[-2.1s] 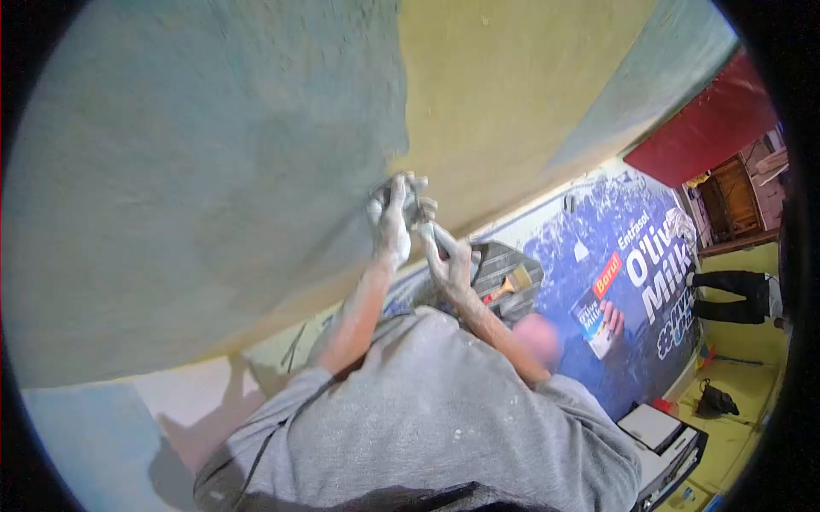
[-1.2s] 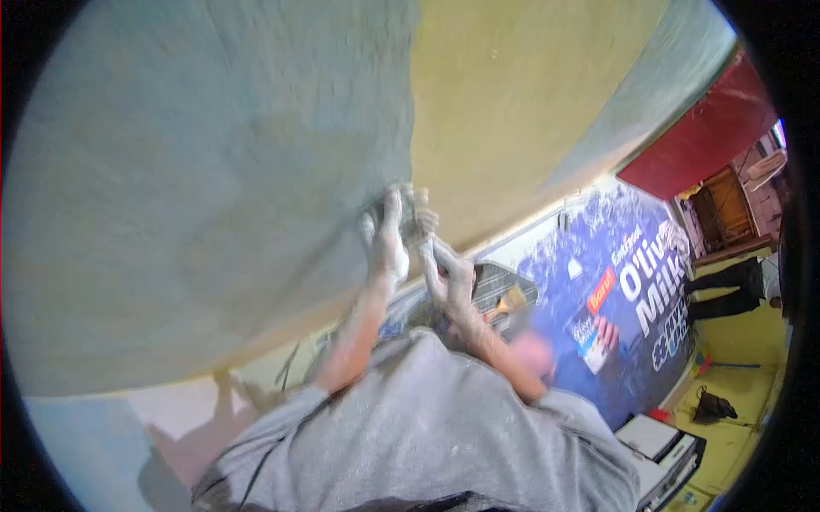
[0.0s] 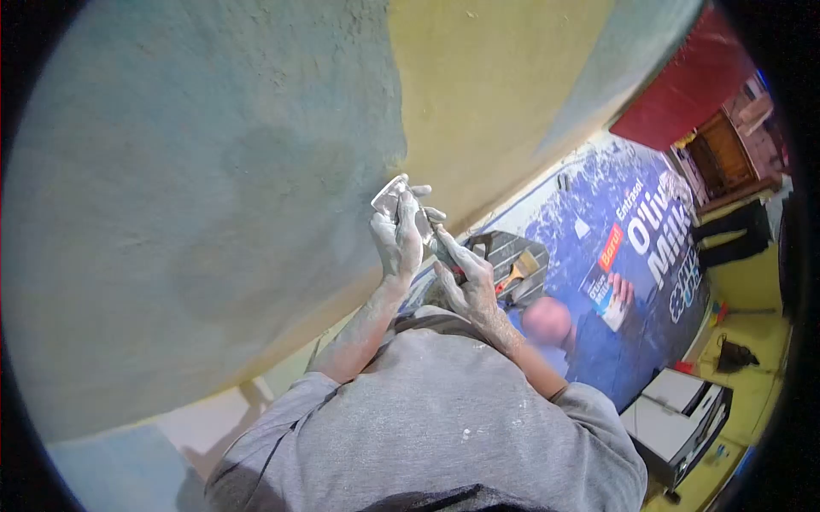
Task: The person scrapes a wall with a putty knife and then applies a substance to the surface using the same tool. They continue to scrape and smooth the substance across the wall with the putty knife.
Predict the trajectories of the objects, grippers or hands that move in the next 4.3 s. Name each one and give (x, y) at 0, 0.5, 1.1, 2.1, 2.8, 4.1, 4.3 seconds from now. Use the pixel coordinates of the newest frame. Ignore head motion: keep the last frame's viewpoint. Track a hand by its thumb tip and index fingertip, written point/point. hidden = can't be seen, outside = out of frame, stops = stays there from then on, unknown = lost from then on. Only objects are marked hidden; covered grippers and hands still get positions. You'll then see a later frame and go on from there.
putty knife with red and black handle: (423, 224) (395, 234) (404, 232) (408, 235) (411, 234) (425, 214) (426, 215)
left hand: (407, 191)/(413, 182) (396, 186)/(408, 200) (403, 196)/(411, 207) (406, 195)/(412, 202) (414, 192)/(421, 181) (414, 174)/(423, 170) (415, 172)/(422, 166)
right hand: (440, 263)/(445, 228) (391, 265)/(406, 238) (397, 262)/(411, 235) (399, 257)/(411, 231) (418, 267)/(429, 241) (437, 244)/(443, 214) (441, 240)/(445, 213)

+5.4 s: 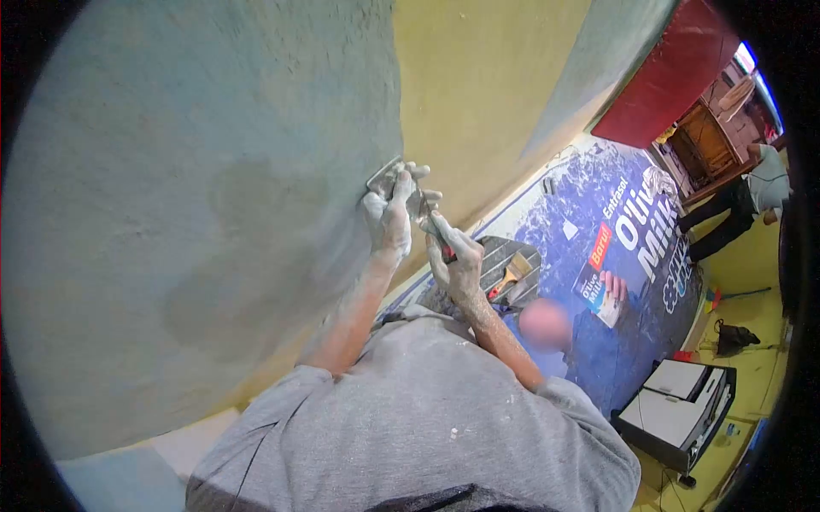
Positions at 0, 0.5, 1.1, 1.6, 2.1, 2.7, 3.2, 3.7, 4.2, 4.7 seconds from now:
putty knife with red and black handle: (419, 212) (419, 215) (414, 224) (411, 220) (419, 165) (418, 118) (450, 111) (462, 120) (450, 159) (468, 169)
left hand: (405, 171)/(410, 167) (404, 172)/(408, 166) (400, 188)/(406, 183) (398, 186)/(405, 178) (398, 125)/(417, 127) (354, 33)/(371, 34) (412, 23)/(419, 28) (410, 29)/(420, 41) (413, 86)/(421, 93) (426, 93)/(439, 99)
right hand: (436, 237)/(439, 210) (434, 241)/(437, 213) (428, 254)/(431, 224) (426, 248)/(428, 219) (439, 206)/(448, 166) (449, 187)/(446, 116) (488, 173)/(479, 118) (492, 180)/(488, 118) (478, 209)/(472, 159) (484, 212)/(489, 156)

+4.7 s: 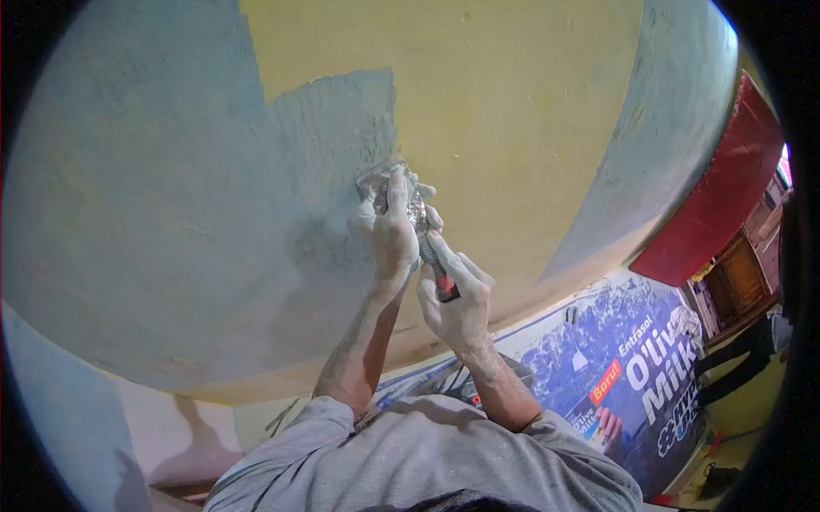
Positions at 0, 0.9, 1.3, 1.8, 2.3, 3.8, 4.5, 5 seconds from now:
putty knife with red and black handle: (419, 229) (424, 224) (427, 202) (430, 191) (425, 172) (479, 359) (385, 340) (365, 331)
left hand: (398, 164)/(412, 172) (399, 173)/(415, 179) (395, 148)/(411, 156) (400, 124)/(414, 132) (393, 102)/(410, 111) (402, 365)/(405, 374) (373, 306)/(385, 306) (366, 300)/(382, 302)
right hand: (429, 270)/(437, 223) (435, 279)/(442, 230) (446, 265)/(444, 212) (445, 247)/(449, 193) (444, 219)/(443, 175) (485, 373)/(488, 370) (383, 356)/(398, 339) (348, 334)/(356, 337)

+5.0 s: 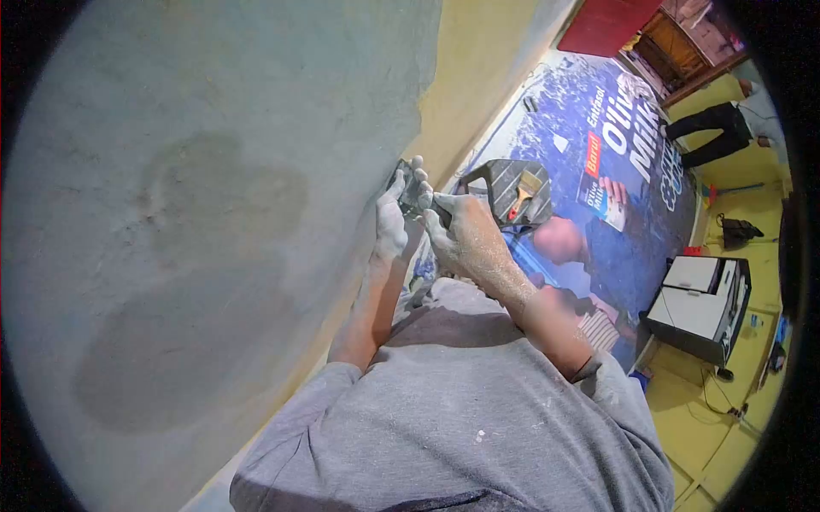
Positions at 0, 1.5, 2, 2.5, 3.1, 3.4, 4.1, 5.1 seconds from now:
putty knife with red and black handle: (429, 202) (429, 195) (432, 196) (432, 189) (434, 180) (440, 178) (439, 177) (441, 162)
left hand: (394, 170)/(413, 161) (399, 161)/(415, 154) (401, 165)/(416, 157) (402, 154)/(418, 146) (406, 159)/(423, 152) (408, 155)/(424, 149) (410, 152)/(420, 144) (402, 140)/(420, 133)
right hand: (430, 215)/(434, 214) (432, 197)/(436, 201) (441, 197)/(442, 202) (439, 191)/(442, 199) (438, 185)/(440, 189) (447, 177)/(448, 184) (449, 174)/(450, 182) (454, 157)/(455, 167)

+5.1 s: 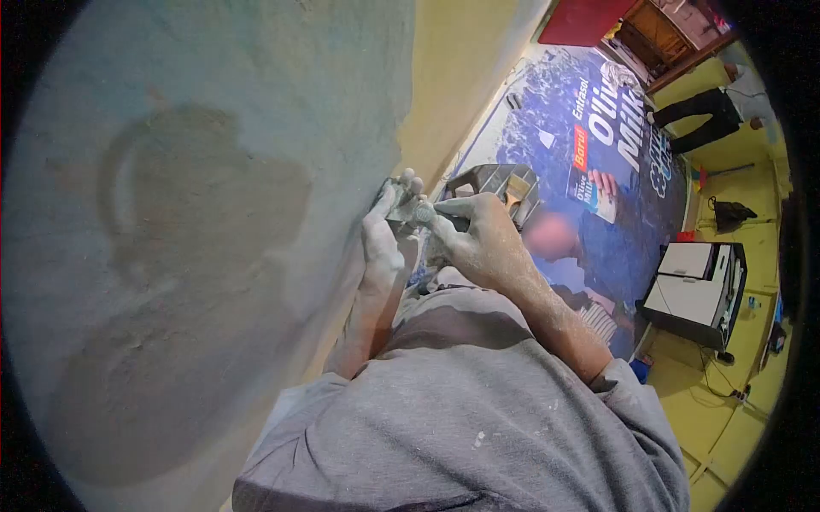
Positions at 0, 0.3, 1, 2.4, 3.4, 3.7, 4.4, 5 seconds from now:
putty knife with red and black handle: (425, 211) (427, 206) (432, 199) (443, 189) (443, 191) (436, 209) (426, 212) (430, 213)
left hand: (384, 185)/(402, 174) (395, 187)/(406, 176) (401, 175)/(415, 164) (410, 167)/(417, 161) (405, 169)/(419, 158) (394, 184)/(407, 173) (391, 190)/(403, 180) (389, 189)/(401, 181)
right hand: (438, 217)/(440, 222) (433, 217)/(439, 219) (439, 200)/(446, 205) (460, 193)/(460, 199) (464, 192)/(465, 201) (449, 210)/(452, 217) (440, 215)/(445, 224) (444, 217)/(449, 224)

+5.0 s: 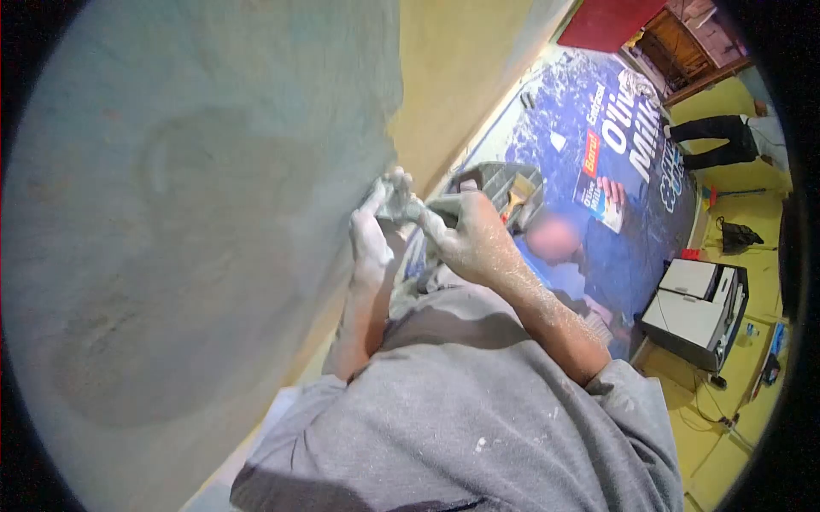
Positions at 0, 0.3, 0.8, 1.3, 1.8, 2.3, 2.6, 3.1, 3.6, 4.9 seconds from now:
putty knife with red and black handle: (418, 209) (419, 206) (423, 202) (427, 198) (427, 194) (431, 214) (419, 216) (420, 207) (425, 202) (425, 201)
left hand: (380, 181)/(393, 174) (388, 182)/(398, 173) (390, 181)/(402, 171) (393, 174)/(403, 167) (396, 171)/(406, 162) (405, 192)/(410, 182) (393, 195)/(402, 184) (395, 187)/(404, 179) (401, 182)/(411, 173) (401, 185)/(410, 180)
right hand: (426, 214)/(434, 222) (426, 208)/(434, 217) (431, 200)/(439, 213) (436, 199)/(449, 213) (432, 198)/(445, 207) (445, 228)/(454, 228) (428, 231)/(445, 239) (429, 221)/(445, 230) (428, 214)/(450, 221) (425, 211)/(446, 223)

